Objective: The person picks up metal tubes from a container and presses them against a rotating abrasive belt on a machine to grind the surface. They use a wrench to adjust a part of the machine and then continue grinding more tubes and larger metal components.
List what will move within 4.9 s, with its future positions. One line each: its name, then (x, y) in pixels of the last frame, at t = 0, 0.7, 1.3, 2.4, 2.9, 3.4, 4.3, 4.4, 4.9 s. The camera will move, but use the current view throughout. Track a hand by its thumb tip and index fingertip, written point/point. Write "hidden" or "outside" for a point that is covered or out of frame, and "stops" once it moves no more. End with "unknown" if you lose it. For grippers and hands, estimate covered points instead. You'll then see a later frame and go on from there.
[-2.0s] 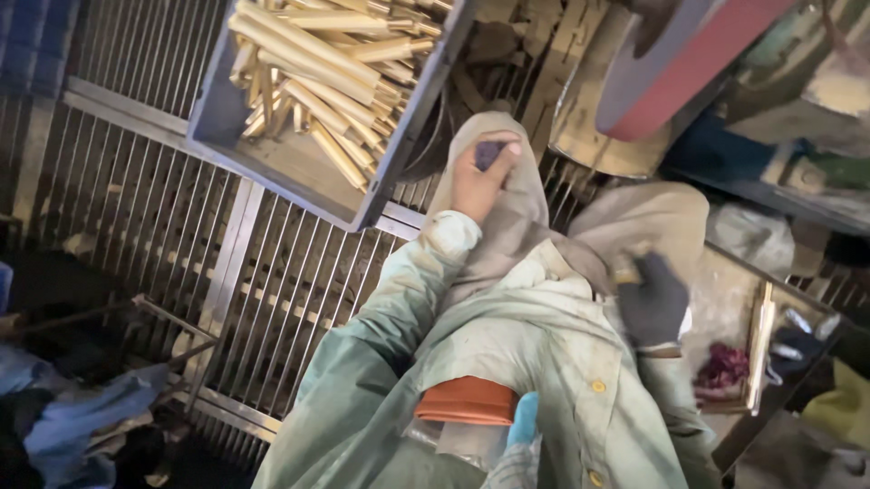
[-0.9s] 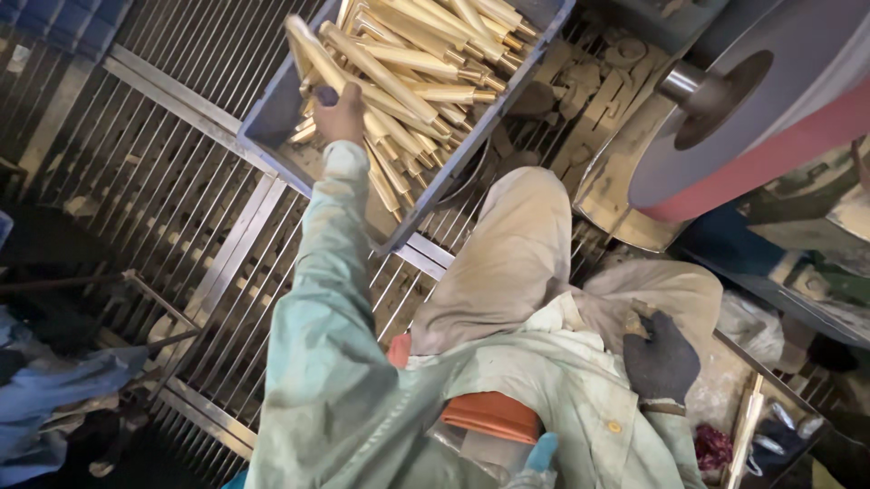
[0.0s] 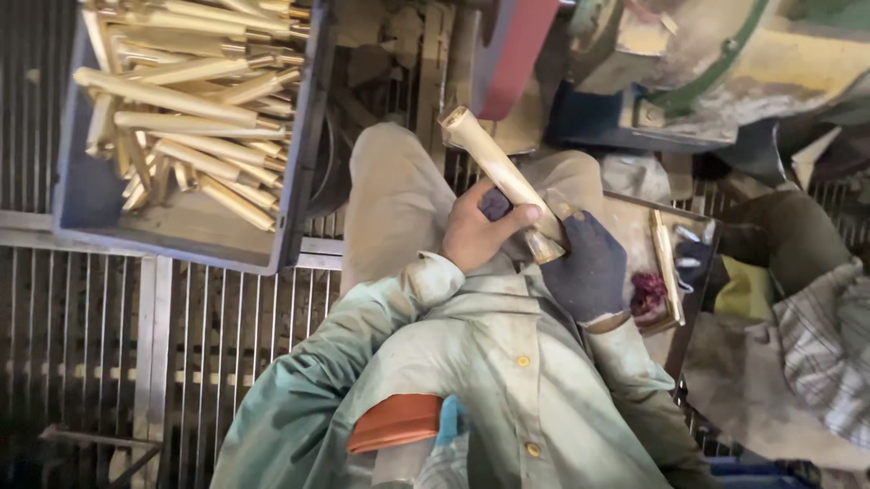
L-shaped brass tube: (506, 177) (559, 188) (548, 135) (522, 138) (544, 131) (542, 140) (542, 132) (541, 130) (531, 138)
small dark cloth pad: (493, 204) (448, 178) (461, 152) (448, 160) (458, 168) (457, 172) (452, 162) (455, 150) (445, 182)
left hand: (534, 213)/(525, 193) (466, 197)/(461, 153) (476, 165)/(470, 139) (468, 160)/(465, 175) (468, 179)/(466, 149) (467, 181)/(465, 157) (464, 177)/(464, 147) (463, 164)/(464, 135) (464, 192)/(460, 189)
right hand: (532, 234)/(555, 205) (575, 205)/(598, 190) (565, 155)/(560, 133) (530, 157)/(536, 150) (535, 151)/(556, 130) (528, 160)/(551, 141) (533, 154)/(556, 132) (532, 151)/(554, 128) (532, 159)/(543, 151)

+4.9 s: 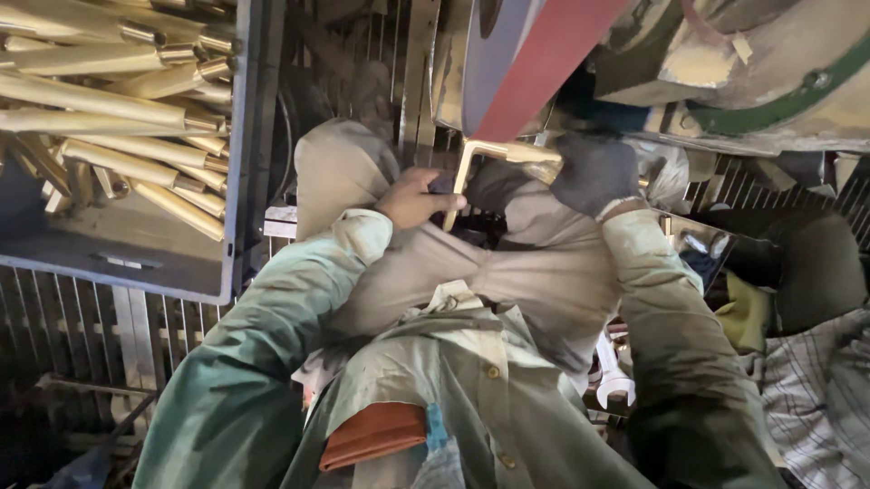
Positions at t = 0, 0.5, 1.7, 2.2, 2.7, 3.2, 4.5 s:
L-shaped brass tube: (546, 155) (557, 153) (543, 150) (522, 142) (568, 201) (634, 240) (549, 208)
small dark cloth pad: (440, 183) (445, 189) (437, 151) (424, 171) (467, 246) hidden (439, 193)
left hand: (462, 199)/(457, 191) (463, 202)/(462, 177) (449, 167)/(451, 135) (449, 150)/(451, 163) (493, 274)/(497, 244) (561, 340)/(579, 306) (441, 145)/(455, 160)
right hand: (546, 164)/(559, 153) (546, 157)/(572, 147) (529, 160)/(551, 144) (516, 146)/(529, 131) (566, 211)/(598, 180) (614, 308)/(605, 277) (647, 258)/(638, 228)

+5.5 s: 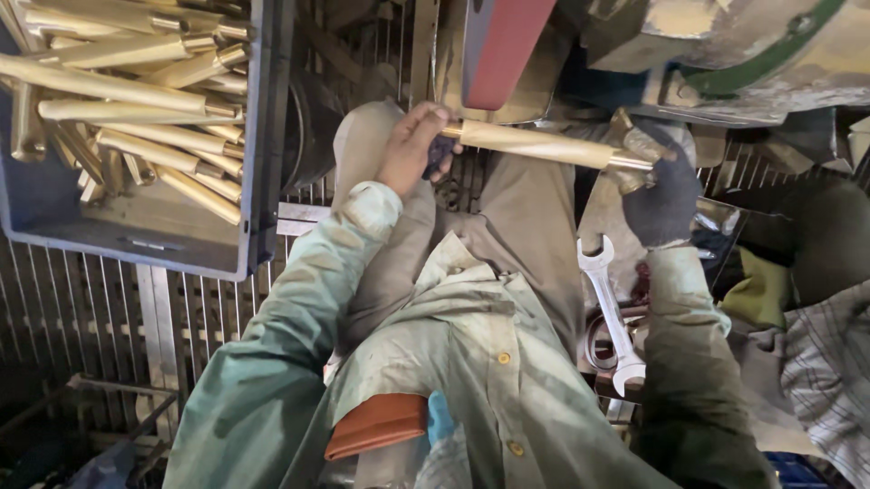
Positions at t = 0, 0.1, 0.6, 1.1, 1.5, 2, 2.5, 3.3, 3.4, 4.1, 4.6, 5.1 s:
L-shaped brass tube: (541, 144) (545, 143) (538, 138) (535, 139) (532, 143) (542, 133) (533, 139) (535, 133) (534, 138) (526, 135) (523, 137) (519, 140)
left hand: (441, 112)/(453, 120) (446, 113)/(450, 118) (443, 105)/(448, 119) (439, 102)/(447, 122) (438, 104)/(444, 123) (436, 105)/(442, 114) (436, 109)/(442, 121) (428, 105)/(435, 116) (429, 106)/(436, 120) (427, 113)/(431, 123) (415, 108)/(423, 120) (422, 108)/(427, 123)
right hand: (609, 166)/(633, 139) (611, 157)/(635, 131) (604, 161)/(621, 137) (613, 160)/(603, 146) (645, 133)/(599, 161) (600, 161)/(622, 130) (617, 143)/(600, 138) (594, 158)/(611, 125) (593, 159)/(605, 126) (612, 153)/(598, 143) (583, 160)/(591, 130) (613, 123)/(594, 145)

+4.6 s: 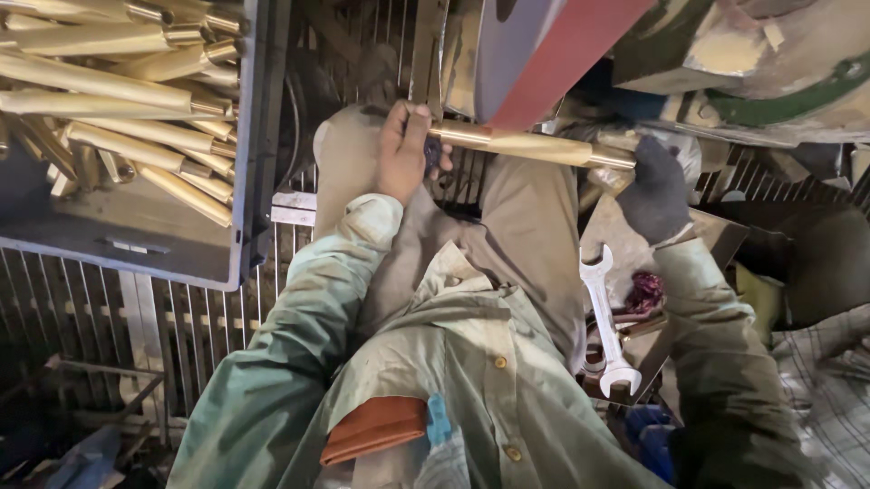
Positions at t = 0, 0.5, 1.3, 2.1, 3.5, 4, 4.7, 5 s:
L-shaped brass tube: (533, 145) (527, 147) (529, 143) (537, 165) (470, 170) (488, 172) (463, 164) (459, 161)
small dark cloth pad: (432, 153) (436, 158) (429, 152) (420, 167) (391, 159) (409, 168) (401, 175) (398, 171)
left hand: (421, 108)/(428, 121) (428, 109)/(432, 124) (420, 108)/(424, 121) (408, 118)/(418, 124) (410, 139)/(414, 135) (392, 139)/(407, 135) (376, 133)/(391, 134) (373, 129)/(388, 132)
right hand: (592, 172)/(603, 141) (626, 135)/(605, 157) (592, 170)/(597, 143) (617, 200)/(629, 166) (567, 333)/(566, 318) (567, 376)/(571, 359) (595, 332)/(612, 340) (555, 346)/(568, 353)

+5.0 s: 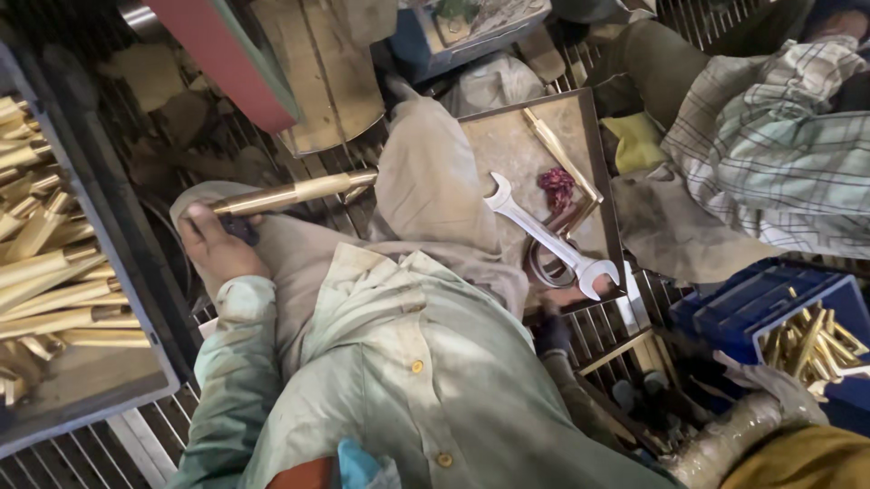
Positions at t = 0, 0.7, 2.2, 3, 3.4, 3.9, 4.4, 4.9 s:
L-shaped brass tube: (292, 193) (276, 189) (294, 185) (310, 184) (308, 191) (306, 187) (312, 169) (312, 140)
small dark cloth pad: (241, 228) (214, 230) (234, 222) (242, 223) (242, 226) (241, 226) (243, 210) (245, 194)
left hand: (189, 206)/(212, 202) (149, 209)/(173, 197) (178, 203)/(212, 194) (187, 204)/(217, 195) (191, 207)/(220, 199) (187, 206)/(217, 198) (184, 189)/(219, 180) (205, 160)/(232, 164)
right hand: (530, 306)/(549, 306) (539, 294)/(539, 292) (525, 323)/(534, 316) (512, 164)/(516, 150) (474, 154)/(475, 131) (457, 161)/(460, 128) (401, 168)/(389, 127) (388, 126)/(379, 95)

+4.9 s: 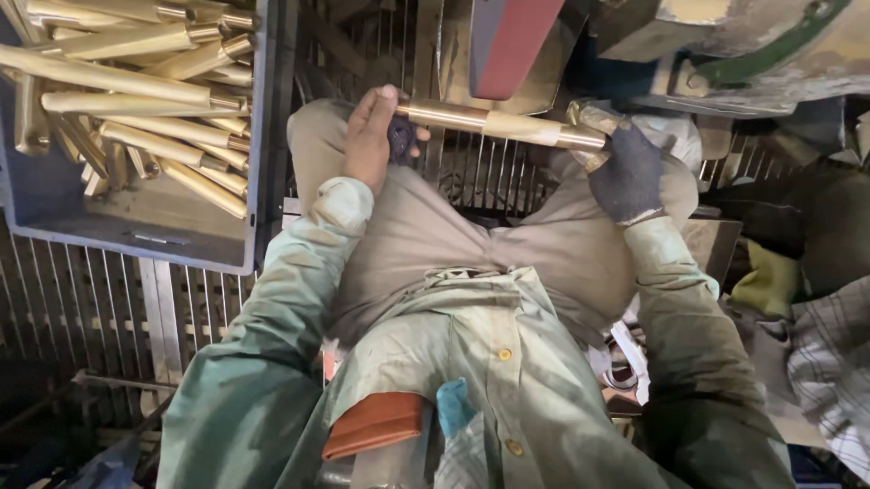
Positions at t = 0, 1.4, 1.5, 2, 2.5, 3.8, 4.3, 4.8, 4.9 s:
L-shaped brass tube: (496, 124) (482, 123) (485, 125) (480, 126) (478, 125) (458, 123) (454, 125) (446, 123) (445, 124)
small dark cloth pad: (401, 139) (400, 142) (396, 144) (399, 145) (393, 146) (379, 146) (385, 152) (372, 146) (375, 149)
left hand: (386, 89)/(404, 103) (384, 96)/(399, 110) (377, 96)/(394, 109) (377, 95)/(395, 111) (371, 97)/(387, 110) (343, 95)/(366, 107) (351, 101)/(369, 116) (329, 99)/(350, 105) (332, 100)/(354, 109)
right hand: (573, 149)/(588, 118) (569, 137)/(564, 128) (558, 150)/(561, 133) (552, 147)/(553, 131) (557, 148)/(563, 131) (529, 144)/(540, 113) (541, 127)/(533, 121) (519, 145)/(531, 113) (516, 148)/(525, 118)

